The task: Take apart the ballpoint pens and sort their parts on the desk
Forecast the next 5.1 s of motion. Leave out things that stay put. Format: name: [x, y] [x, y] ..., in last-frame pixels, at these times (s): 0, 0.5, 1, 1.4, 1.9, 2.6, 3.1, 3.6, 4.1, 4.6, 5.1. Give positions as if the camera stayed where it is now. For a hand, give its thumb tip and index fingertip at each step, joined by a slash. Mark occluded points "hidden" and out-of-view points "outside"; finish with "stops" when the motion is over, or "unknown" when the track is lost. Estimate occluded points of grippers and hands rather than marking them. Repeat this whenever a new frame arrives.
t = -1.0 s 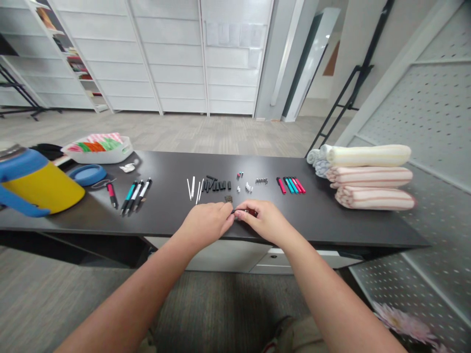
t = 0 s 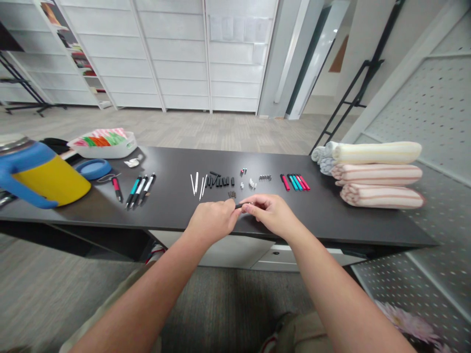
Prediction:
black pen grip sleeve: [239, 206] [237, 205] [240, 200] [239, 202] [247, 195] [243, 199] [241, 183] [233, 181] stops
black pen front tube: hidden hidden hidden hidden [233, 202] [237, 210] [237, 210] [237, 209] [237, 209] [238, 206] [241, 207]
left hand: [238, 209]/[229, 211] [240, 209]/[223, 213] [238, 206]/[232, 207] [239, 206]/[226, 211] [239, 204]/[223, 210] [242, 214]/[239, 203] [242, 214]/[230, 217] [241, 212]/[230, 216] [240, 212]/[230, 215] [238, 210]/[232, 208] [237, 211]/[236, 207]
right hand: [243, 207]/[240, 206] [244, 206]/[241, 205] [246, 201]/[243, 200] [246, 202]/[243, 203] [253, 195]/[250, 195] [245, 206]/[248, 206] [241, 186]/[243, 183] [236, 185]/[233, 174] [234, 186]/[230, 178] [247, 195]/[245, 198] [246, 208]/[245, 210]

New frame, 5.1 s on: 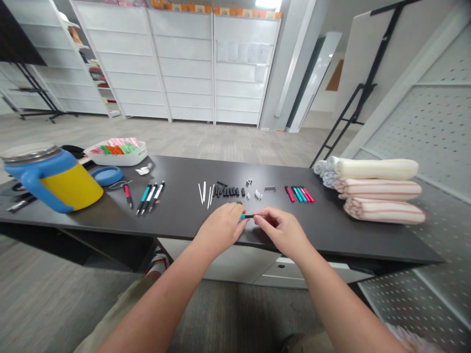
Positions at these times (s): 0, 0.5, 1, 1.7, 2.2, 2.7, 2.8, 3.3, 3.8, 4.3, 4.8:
left hand: [246, 221]/[244, 217] [249, 225]/[244, 222] [249, 220]/[245, 221] [213, 202]/[211, 200] [213, 198]/[211, 196] [234, 222]/[231, 219] [235, 221]/[231, 219] [236, 225]/[230, 221] [235, 220]/[230, 225] stops

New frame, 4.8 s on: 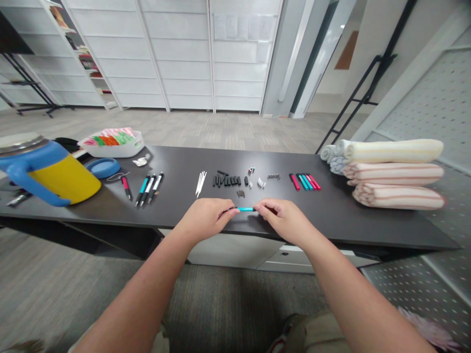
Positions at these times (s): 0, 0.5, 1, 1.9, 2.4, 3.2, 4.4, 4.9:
teal pen barrel: [244, 209] [245, 210] [246, 211] [237, 203] [236, 205] [234, 207] [219, 206] [219, 206]
black pen front tube: [255, 209] [259, 209] [259, 210] [265, 202] [257, 208] [263, 195] [268, 197] [207, 177]
left hand: [237, 212]/[231, 216] [237, 213]/[231, 218] [238, 213]/[232, 218] [232, 206]/[237, 204] [247, 211]/[246, 212] [242, 208]/[242, 209] [270, 210]/[271, 193] [211, 185]/[209, 171]
right hand: [256, 208]/[255, 216] [256, 212]/[254, 213] [257, 212]/[254, 213] [261, 205]/[260, 204] [254, 213]/[252, 210] [266, 198]/[265, 195] [270, 200]/[273, 203] [275, 195]/[273, 201]

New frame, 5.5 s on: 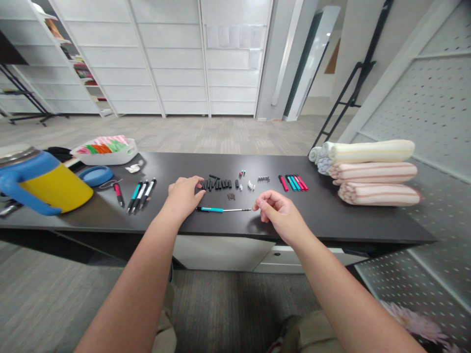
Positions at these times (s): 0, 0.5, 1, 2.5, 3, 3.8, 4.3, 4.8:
teal pen barrel: [211, 210] [220, 211] [220, 213] [209, 203] [210, 205] [215, 202] [195, 192] [178, 190]
white ink refill: [235, 210] [233, 211] [235, 213] [224, 194] [227, 198] [218, 193] [198, 180] [186, 186]
left hand: [202, 192]/[204, 182] [226, 213]/[227, 210] [228, 214]/[227, 216] [216, 199]/[217, 201] [220, 202]/[220, 205] [226, 197]/[230, 199] [204, 187]/[202, 195] [186, 190]/[181, 197]
right hand: [258, 199]/[259, 205] [247, 211]/[245, 211] [247, 211]/[247, 214] [234, 198]/[233, 196] [238, 190]/[238, 192] [235, 195]/[235, 197] [232, 199]/[232, 201] [231, 200]/[231, 203]

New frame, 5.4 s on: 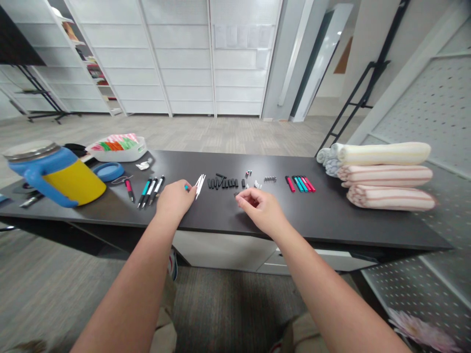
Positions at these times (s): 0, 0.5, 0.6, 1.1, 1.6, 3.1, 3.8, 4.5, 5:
teal pen barrel: [187, 187] [194, 187] [200, 194] [227, 209] [231, 196] [224, 195] stops
white ink refill: [198, 183] [195, 186] [194, 187] [191, 190] hidden hidden hidden hidden hidden
left hand: [196, 188]/[191, 194] [200, 185]/[198, 185] [208, 190]/[206, 189] [227, 213]/[237, 197] [229, 198]/[227, 195] [222, 184]/[220, 187] stops
right hand: [238, 200]/[238, 203] [238, 200]/[238, 204] [238, 200]/[237, 204] [227, 214]/[228, 210] [238, 201]/[236, 202] [253, 192]/[253, 193] [250, 193]/[248, 192] [260, 193]/[259, 192] [262, 194]/[265, 195]

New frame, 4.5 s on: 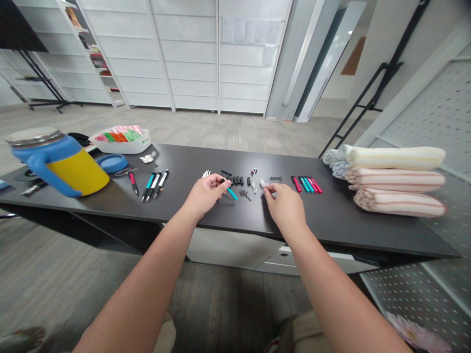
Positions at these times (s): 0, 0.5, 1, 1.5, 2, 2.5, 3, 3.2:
teal pen barrel: [232, 193] [231, 193] [232, 194] [232, 194] [240, 194] [242, 193] [281, 175] [294, 183]
left hand: [232, 182]/[228, 186] [233, 183]/[228, 186] [233, 184]/[229, 187] [234, 184]/[229, 187] [236, 187]/[233, 186] [238, 193]/[238, 187] [238, 187]/[235, 189] [237, 187]/[234, 191]
right hand: [267, 191]/[265, 191] [268, 193]/[271, 194] [269, 191]/[270, 194] [260, 196]/[257, 195] [249, 201]/[246, 196] [251, 201]/[248, 201] [284, 186]/[286, 191] [294, 192]/[298, 198]

